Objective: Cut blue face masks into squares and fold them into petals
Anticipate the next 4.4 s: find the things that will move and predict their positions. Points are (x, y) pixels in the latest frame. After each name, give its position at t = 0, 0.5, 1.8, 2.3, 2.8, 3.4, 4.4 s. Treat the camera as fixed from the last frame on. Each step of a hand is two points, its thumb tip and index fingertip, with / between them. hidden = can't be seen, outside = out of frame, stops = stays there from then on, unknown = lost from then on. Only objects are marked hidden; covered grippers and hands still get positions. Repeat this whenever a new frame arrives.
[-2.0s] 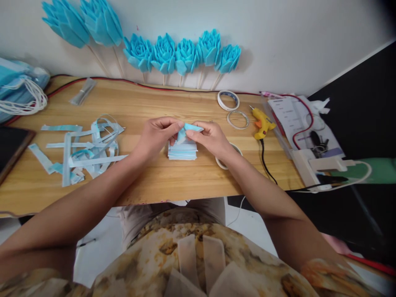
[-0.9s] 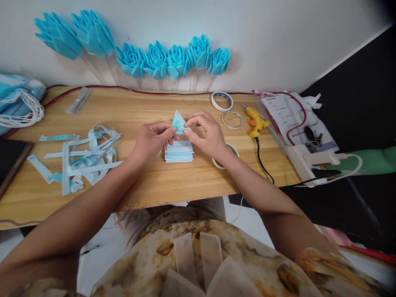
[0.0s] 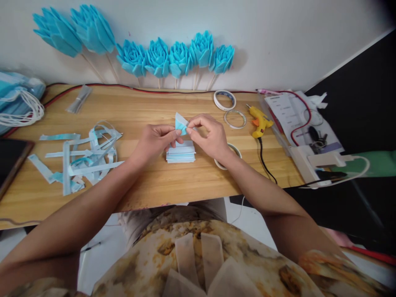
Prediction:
folded blue mask square (petal): (181, 125) (184, 130) (185, 131) (185, 132) (185, 131) (185, 132) (187, 128)
left hand: (182, 131)/(181, 141) (183, 134)/(179, 145) (187, 130)/(178, 139) (187, 131)/(178, 139) (181, 124)/(175, 135) (188, 134)/(180, 139) (185, 132)/(177, 139)
right hand: (188, 129)/(189, 132) (187, 125)/(184, 122) (183, 133)/(191, 137) (194, 117)/(193, 132) (185, 132)/(193, 136) (183, 133)/(189, 136) (185, 131)/(194, 135)

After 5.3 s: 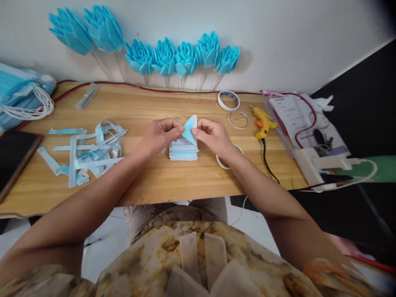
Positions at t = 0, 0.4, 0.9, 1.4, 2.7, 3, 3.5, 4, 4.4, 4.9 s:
folded blue mask square (petal): (189, 129) (189, 129) (191, 127) (191, 127) (190, 127) (188, 128) (183, 121) (185, 122) stops
right hand: (189, 131)/(201, 136) (188, 132)/(199, 136) (192, 127)/(203, 134) (190, 129)/(202, 134) (192, 128)/(199, 134) (190, 126)/(194, 131) (190, 133)/(183, 132) (187, 131)/(190, 132) (188, 130)/(188, 114) (188, 131)/(187, 128)

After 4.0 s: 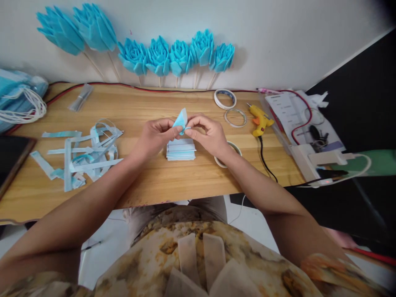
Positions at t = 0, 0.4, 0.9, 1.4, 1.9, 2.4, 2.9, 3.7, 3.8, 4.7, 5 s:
folded blue mask square (petal): (181, 121) (182, 122) (182, 123) (181, 125) (183, 125) (181, 126) (182, 132) stops
left hand: (187, 128)/(178, 136) (186, 129)/(179, 137) (187, 130)/(180, 136) (186, 132)/(176, 139) (188, 132)/(180, 138) (185, 135)/(179, 140) (186, 140)/(177, 144) (187, 141)/(177, 145) (186, 140)/(175, 145) (189, 138)/(178, 143) (187, 138)/(179, 142)
right hand: (184, 130)/(187, 131) (184, 130)/(184, 113) (184, 130)/(183, 127) (183, 131)/(182, 129) (184, 129)/(188, 131) (185, 129)/(186, 129) (186, 133)/(182, 136) (184, 136)/(176, 124) (181, 135)/(176, 126) (191, 133)/(183, 135) (187, 131)/(184, 132)

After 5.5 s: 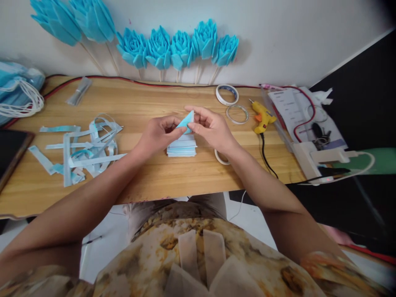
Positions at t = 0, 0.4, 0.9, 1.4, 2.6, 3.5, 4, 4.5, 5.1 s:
right hand: (187, 125)/(182, 109) (188, 123)/(184, 106) (186, 124)/(183, 117) (190, 124)/(186, 125) (192, 123)/(180, 125) (187, 122)/(192, 129) (186, 127)/(190, 130) (188, 125)/(192, 129) (187, 125)/(188, 111)

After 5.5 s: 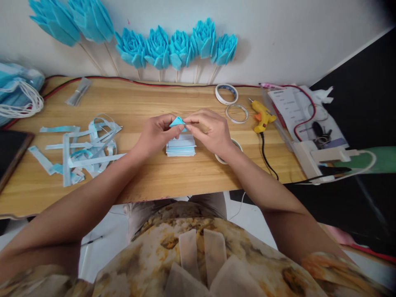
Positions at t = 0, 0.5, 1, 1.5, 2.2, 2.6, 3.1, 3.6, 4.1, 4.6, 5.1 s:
small white tape piece: hidden hidden hidden hidden hidden hidden hidden (216, 125) (220, 123) (201, 115) (182, 118)
left hand: (185, 127)/(178, 134) (183, 127)/(176, 134) (183, 125)/(178, 129) (184, 120)/(177, 127) (184, 121)/(179, 132) (185, 128)/(179, 134) (178, 120)/(171, 128) (176, 121)/(172, 127) (177, 122)/(172, 128) (185, 127)/(175, 134) (185, 125)/(174, 132)
right hand: (187, 125)/(182, 126) (188, 123)/(184, 127) (187, 124)/(179, 126) (186, 125)/(178, 125) (186, 125)/(191, 127) (185, 124)/(188, 126) (220, 92)/(222, 101) (216, 129)/(216, 128) (219, 123)/(218, 126) (206, 119)/(198, 120) (188, 125)/(179, 127)

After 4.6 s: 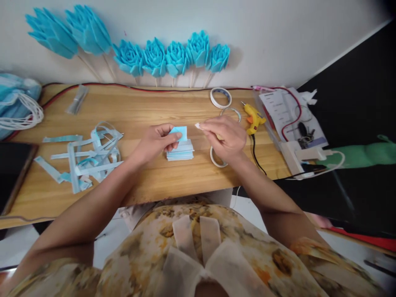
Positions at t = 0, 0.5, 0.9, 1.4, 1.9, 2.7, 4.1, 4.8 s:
folded blue mask square (petal): (179, 134) (176, 132) (176, 132) (176, 132) (176, 132) (178, 132) (174, 124) (176, 124)
small white tape piece: (198, 125) (180, 127) stops
left hand: (184, 136)/(175, 142) (184, 135)/(174, 140) (183, 134)/(174, 139) (183, 133)/(174, 138) (184, 132)/(175, 138) (177, 128)/(172, 139) stops
right hand: (203, 130)/(195, 129) (186, 134)/(178, 135) (185, 134)/(177, 135) (187, 133)/(179, 133) (184, 133)/(178, 133) (188, 129)/(179, 121) (213, 103)/(207, 95) (206, 130)/(204, 126)

